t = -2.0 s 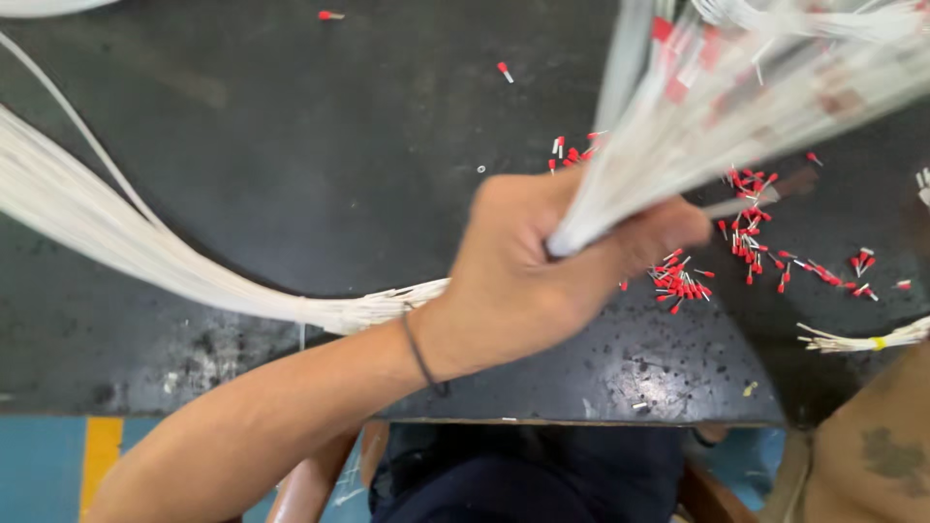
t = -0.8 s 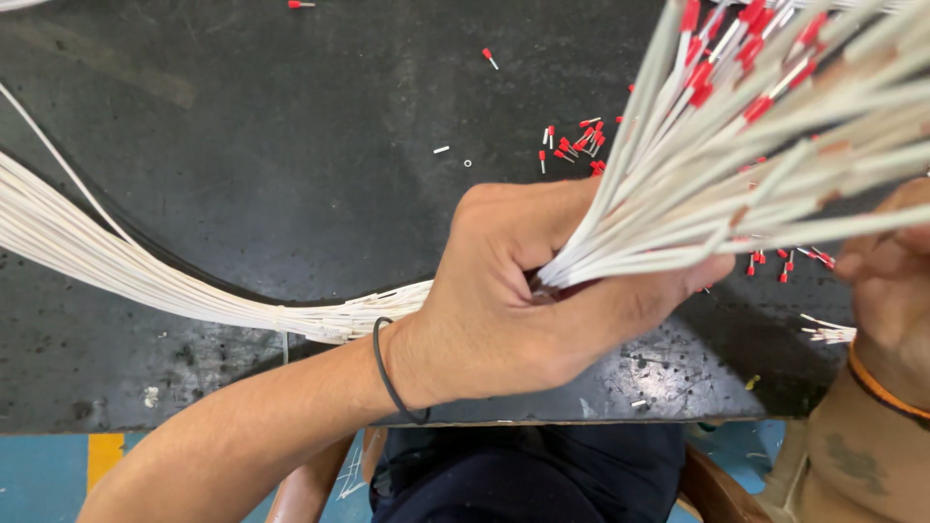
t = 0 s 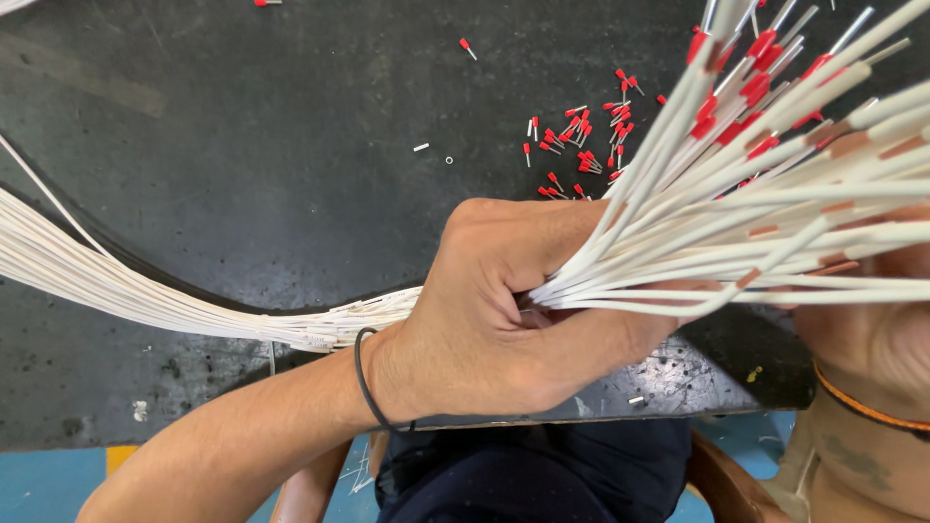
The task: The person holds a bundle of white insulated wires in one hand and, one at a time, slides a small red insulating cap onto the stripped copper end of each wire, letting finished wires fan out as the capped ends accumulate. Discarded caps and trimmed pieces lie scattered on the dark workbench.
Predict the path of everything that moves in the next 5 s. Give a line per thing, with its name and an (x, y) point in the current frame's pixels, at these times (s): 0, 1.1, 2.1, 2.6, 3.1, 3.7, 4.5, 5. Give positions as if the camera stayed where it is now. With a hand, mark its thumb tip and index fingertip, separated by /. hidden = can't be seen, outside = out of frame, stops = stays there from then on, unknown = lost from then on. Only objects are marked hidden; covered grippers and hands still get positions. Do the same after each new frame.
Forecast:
bundle of white wires: (632, 259) (639, 264) (638, 262) (642, 265) (643, 265) (637, 259) (643, 263) (654, 264)
red wire cap: hidden (854, 304) (871, 352) (870, 345) (868, 337) (835, 333) (785, 328) (813, 307)
left hand: (663, 312)/(695, 267) (656, 335)/(689, 306) (651, 336)/(684, 308) (655, 343)/(689, 323) (656, 346)/(685, 327) (657, 334)/(687, 290) (668, 320)/(688, 297) (665, 317)/(702, 282)
right hand: outside/(849, 265) (903, 272)/(829, 275) (892, 291)/(834, 280) (879, 291)/(831, 274) (861, 301)/(823, 277) (873, 295)/(841, 262) (780, 335)/(787, 284) (717, 325)/(745, 262)

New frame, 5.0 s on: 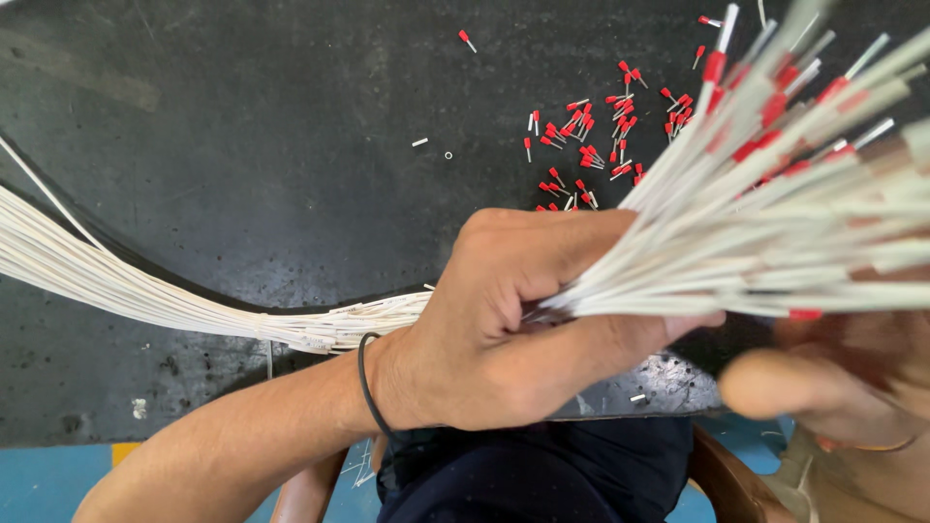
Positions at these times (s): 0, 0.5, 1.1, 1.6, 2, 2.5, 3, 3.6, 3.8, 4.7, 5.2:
bundle of white wires: (647, 269) (653, 246) (649, 229) (673, 288) (662, 261) (650, 235) (639, 218) (635, 207) (651, 217) (652, 226) (619, 192)
red wire cap: (805, 314) (800, 294) (871, 251) hidden hidden hidden hidden hidden hidden hidden hidden
left hand: (657, 322)/(695, 287) (665, 297)/(689, 260) (673, 300)/(705, 246) (683, 352)/(708, 311) (696, 320)/(721, 272) (682, 296)/(709, 251) (689, 292)/(710, 240) (679, 268)/(708, 228) (717, 327)/(726, 254) (691, 291)/(716, 240) (672, 253)/(685, 213)
right hand: (710, 329)/(737, 266) (712, 293)/(734, 264) (778, 271)/(787, 248) (758, 255)/(769, 240) (782, 319)/(776, 274) (804, 268)/(786, 254) (817, 275)/(799, 254) (810, 280)/(788, 264) (813, 277)/(792, 271) (814, 261)/(804, 235) (903, 248)/(830, 212)

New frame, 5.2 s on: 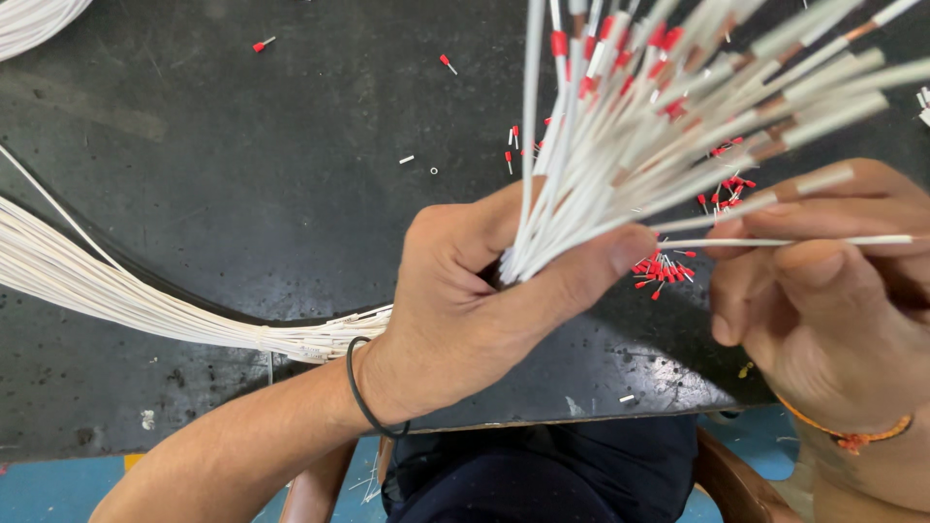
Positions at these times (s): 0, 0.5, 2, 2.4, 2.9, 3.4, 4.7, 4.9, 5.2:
bundle of white wires: (570, 203) (563, 192) (538, 184) (535, 193) (520, 162) (530, 155) (545, 221) stops
red wire cap: hidden hidden hidden hidden hidden hidden outside (895, 146) (902, 147)
left hand: (617, 259)/(631, 221) (622, 266)/(632, 246) (610, 248)/(619, 231) (612, 250)/(614, 235) (597, 217)/(611, 188) (594, 211)/(597, 191) (605, 292)/(616, 267) (605, 297)/(610, 274) (608, 301)/(616, 270)
right hand: (822, 247)/(766, 216) (870, 240)/(822, 229) (883, 193)/(833, 192) (870, 223)/(861, 161) (593, 266)/(586, 187) (575, 217)/(554, 193) outside/(882, 175) outside/(884, 179) outside/(890, 183)

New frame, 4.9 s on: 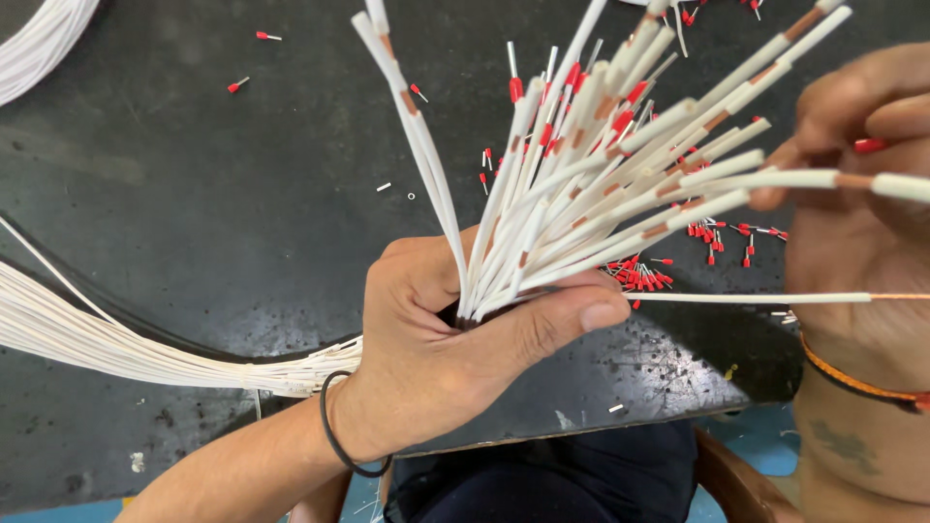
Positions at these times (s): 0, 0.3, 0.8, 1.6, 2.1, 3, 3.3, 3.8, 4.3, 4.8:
red wire cap: (869, 145) (877, 146) (908, 206) outside hidden hidden hidden hidden outside (880, 291)
left hand: (589, 313)/(594, 290) (592, 317)/(599, 286) (605, 320)/(611, 279) (598, 316)/(601, 278) (604, 307)/(607, 282) (601, 308)/(605, 281) (606, 311)/(607, 284) (599, 309)/(606, 280) (593, 307)/(601, 281) (597, 303)/(600, 287)
right hand: (922, 163)/(862, 177) outside/(868, 181) outside/(865, 229) outside/(896, 271) outside/(898, 287) outside/(895, 299) outside/(905, 275) outside/(902, 307) (929, 269)/(888, 302) (866, 279)/(848, 265)

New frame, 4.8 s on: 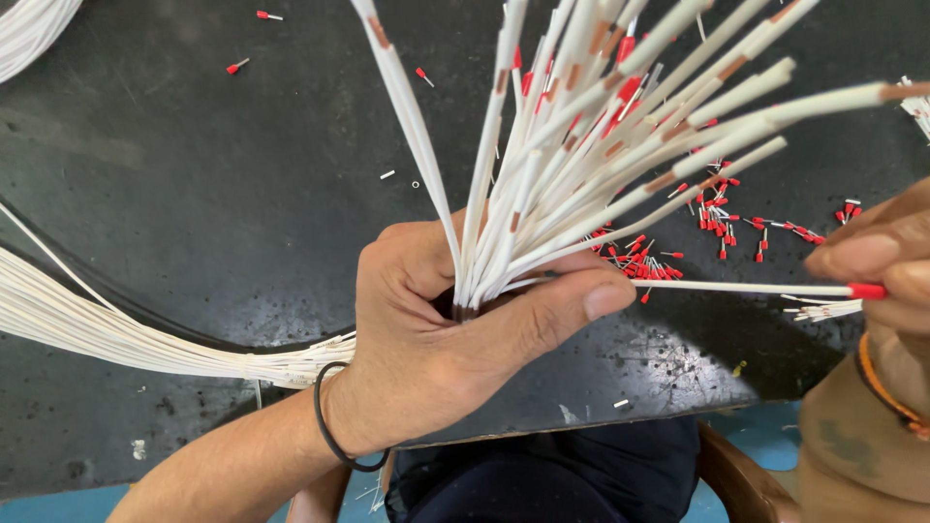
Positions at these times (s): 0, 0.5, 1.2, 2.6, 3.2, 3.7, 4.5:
bundle of white wires: (516, 225) (521, 209) (547, 226) (595, 266) (597, 261) (616, 300) (527, 207)
red wire cap: (868, 291) (831, 275) (889, 284) hidden hidden hidden hidden
left hand: (593, 299)/(596, 283) (585, 289)/(594, 260) (590, 286)/(607, 262) (622, 332)/(643, 288) (628, 327)/(647, 271) (618, 350)/(651, 321) (598, 261)/(619, 225)
right hand: (854, 279)/(838, 265) (847, 285)/(833, 260) (837, 288)/(778, 268) (736, 333)/(747, 252) (801, 301)/(770, 264) (835, 286)/(805, 266) (651, 265)/(638, 201)

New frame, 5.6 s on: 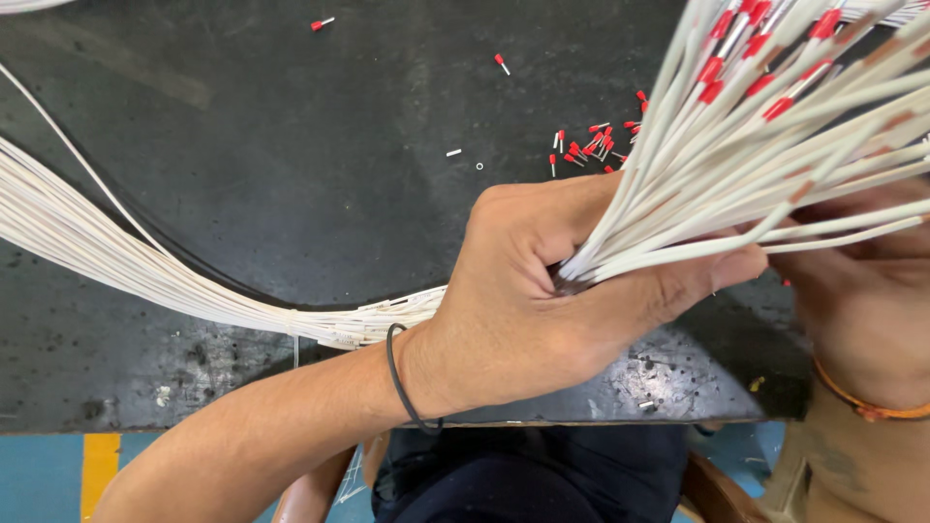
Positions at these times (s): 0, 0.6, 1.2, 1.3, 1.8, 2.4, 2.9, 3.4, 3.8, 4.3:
bundle of white wires: (654, 211) (643, 222) (656, 240) (659, 244) (659, 246) (660, 245) (661, 240) (671, 244) (677, 251) (682, 243)
red wire cap: hidden (901, 220) (885, 258) (871, 268) (888, 295) (886, 316) (860, 314) (832, 313) (829, 310) (864, 294)
left hand: (722, 278)/(737, 222) (704, 291)/(707, 246) (700, 309)/(715, 261) (700, 311)/(715, 269) (696, 316)/(719, 268) (700, 315)/(720, 269) (691, 317)/(708, 267) (714, 298)/(734, 248) (705, 306)/(727, 249) (708, 298)/(733, 257)
right hand: (769, 225)/(775, 176) (918, 256)/(873, 266) outside/(873, 254) outside/(866, 251) outside/(856, 296) (919, 290)/(850, 328) (876, 280)/(835, 272) (860, 286)/(820, 260) (804, 307)/(801, 266) (751, 299)/(761, 275)

